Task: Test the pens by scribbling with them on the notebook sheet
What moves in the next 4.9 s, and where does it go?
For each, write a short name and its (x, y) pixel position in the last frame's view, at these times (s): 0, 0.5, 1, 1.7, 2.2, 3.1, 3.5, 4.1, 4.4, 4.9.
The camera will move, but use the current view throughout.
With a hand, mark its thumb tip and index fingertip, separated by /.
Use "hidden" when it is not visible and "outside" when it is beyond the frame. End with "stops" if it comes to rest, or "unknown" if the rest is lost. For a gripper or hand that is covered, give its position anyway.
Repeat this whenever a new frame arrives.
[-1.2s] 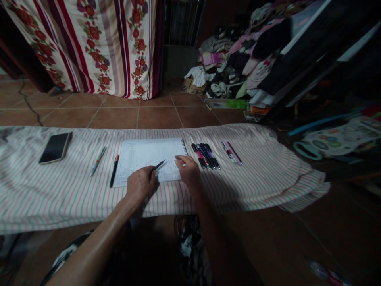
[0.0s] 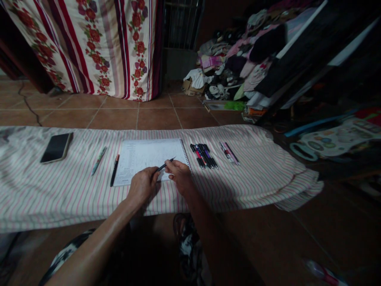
black pen barrel: (160, 168) (160, 169) (160, 168) (158, 169) (158, 167) (157, 166) (154, 166) (153, 168) (151, 168) (138, 169)
left hand: (158, 173)/(159, 171) (158, 173)/(160, 177) (157, 173)/(159, 174) (152, 168)/(157, 175) (156, 174)/(157, 171) (157, 173)/(157, 169) (155, 170)/(155, 171) (149, 173)/(150, 174) (146, 174)/(147, 175) (133, 174)/(135, 172)
right hand: (166, 161)/(166, 165) (166, 161)/(165, 166) (167, 159)/(164, 162) (174, 154)/(172, 155) (169, 156)/(168, 155) (162, 160)/(160, 160) (159, 161)/(157, 159) (171, 154)/(169, 155) (173, 153)/(171, 154) (184, 150)/(183, 151)

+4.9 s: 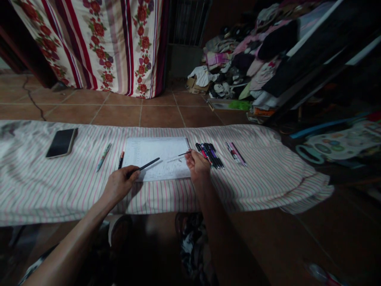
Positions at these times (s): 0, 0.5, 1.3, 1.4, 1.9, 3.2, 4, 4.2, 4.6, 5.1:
thin pen ink refill: (180, 155) (177, 157) (170, 162) (170, 162) (171, 162) (174, 168) (174, 169) (173, 167) (188, 162) (182, 161)
left hand: (139, 172)/(141, 170) (136, 166)/(139, 163) (161, 170)/(161, 166) (162, 171)/(163, 170) (166, 173)/(167, 182) (156, 202)/(162, 194) (157, 200)/(161, 194) (158, 197)/(161, 195) (153, 174)/(153, 174) (145, 165)/(147, 160)
right hand: (191, 149)/(190, 151) (189, 151)/(188, 151) (178, 154)/(177, 154) (178, 154)/(176, 154) (173, 163)/(167, 158) (165, 171)/(163, 175) (166, 171)/(163, 175) (168, 168)/(165, 171) (183, 159)/(179, 154) (185, 162)/(181, 148)

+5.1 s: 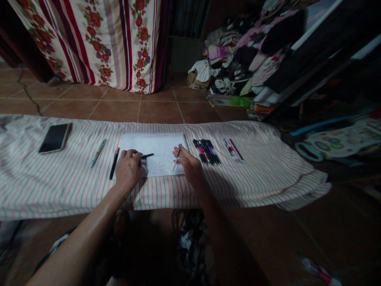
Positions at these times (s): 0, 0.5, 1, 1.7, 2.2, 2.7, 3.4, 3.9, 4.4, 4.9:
black pen barrel: (142, 157) (144, 159) (157, 170) (159, 172) (159, 172) (159, 172) (159, 170) (157, 168) (152, 167) (151, 164)
thin pen ink refill: (177, 157) (186, 148) (187, 151) (187, 151) (185, 152) (185, 152) (173, 151) hidden hidden hidden
left hand: (140, 161)/(142, 156) (140, 162)/(144, 160) (154, 176)/(157, 175) (157, 177)/(159, 177) (156, 177)/(159, 177) (157, 177)/(160, 178) (158, 174)/(161, 175) (156, 172)/(160, 172) (154, 170)/(155, 170) (154, 167)/(154, 168)
right hand: (181, 158)/(177, 144) (185, 149)/(188, 144) (195, 145)/(195, 143) (193, 144)/(193, 143) (191, 145)/(190, 143) (189, 145)/(189, 144) (172, 151)/(170, 148) (168, 154)/(162, 151) (184, 151)/(182, 147) (176, 158)/(175, 155)

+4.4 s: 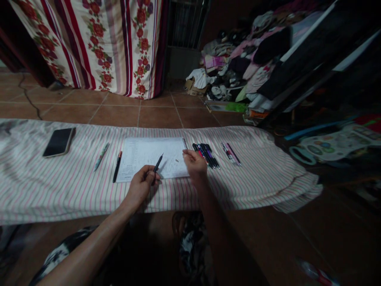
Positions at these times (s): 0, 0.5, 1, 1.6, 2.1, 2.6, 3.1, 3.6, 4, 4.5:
black pen barrel: (155, 169) (155, 166) (158, 171) (164, 190) (150, 277) hidden hidden outside hidden outside
small silver pen tip cone: (177, 160) (177, 159) (177, 158) (190, 165) (207, 251) hidden hidden hidden hidden hidden
left hand: (158, 172)/(158, 172) (158, 170)/(157, 171) (161, 173)/(159, 175) (168, 191)/(167, 196) outside/(157, 275) unknown
right hand: (185, 155)/(183, 151) (177, 161)/(176, 159) (177, 159)/(176, 158) (193, 158)/(193, 159) (211, 243)/(208, 222) unknown

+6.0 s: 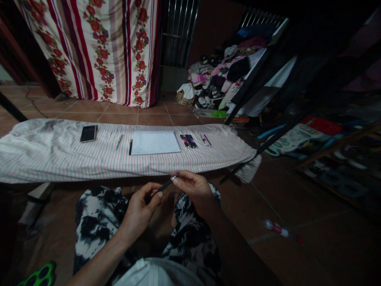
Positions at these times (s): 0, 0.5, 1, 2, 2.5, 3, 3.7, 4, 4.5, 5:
left hand: (163, 193)/(164, 190) (161, 194)/(163, 190) (159, 197)/(163, 192) (163, 195)/(162, 194) (162, 196)/(161, 196) (162, 197)/(161, 196) (161, 195)/(162, 193) (160, 195)/(161, 192) (164, 196)/(167, 202) (164, 196)/(164, 197)
right hand: (173, 180)/(171, 175) (171, 182)/(171, 179) (170, 182)/(176, 187) (167, 182)/(167, 181) (168, 181)/(165, 175) (167, 182)/(166, 181) stops

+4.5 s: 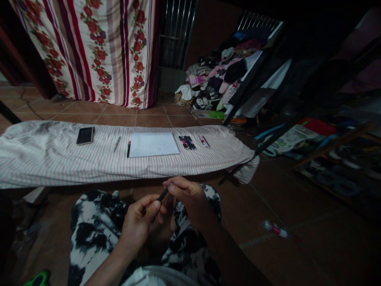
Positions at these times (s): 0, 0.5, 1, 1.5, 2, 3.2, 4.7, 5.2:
black pen barrel: (161, 198) (159, 198) (160, 199) (159, 197) (159, 191) (172, 175) (186, 153) (185, 153)
small silver pen tip cone: (170, 185) (170, 185) (167, 183) (166, 180) (164, 178) (165, 161) (173, 153) (172, 154)
left hand: (163, 201)/(166, 208) (163, 201)/(163, 202) (163, 201)/(162, 203) (163, 201)/(161, 204) (162, 194)/(162, 199) (157, 181)/(161, 179) (167, 162)/(170, 157) (167, 163)/(170, 158)
right hand: (169, 186)/(164, 186) (166, 188)/(165, 185) (167, 186)/(163, 187) (166, 185)/(162, 186) (169, 182)/(164, 173) (167, 167)/(163, 164) (175, 152)/(174, 154) (174, 152)/(174, 154)

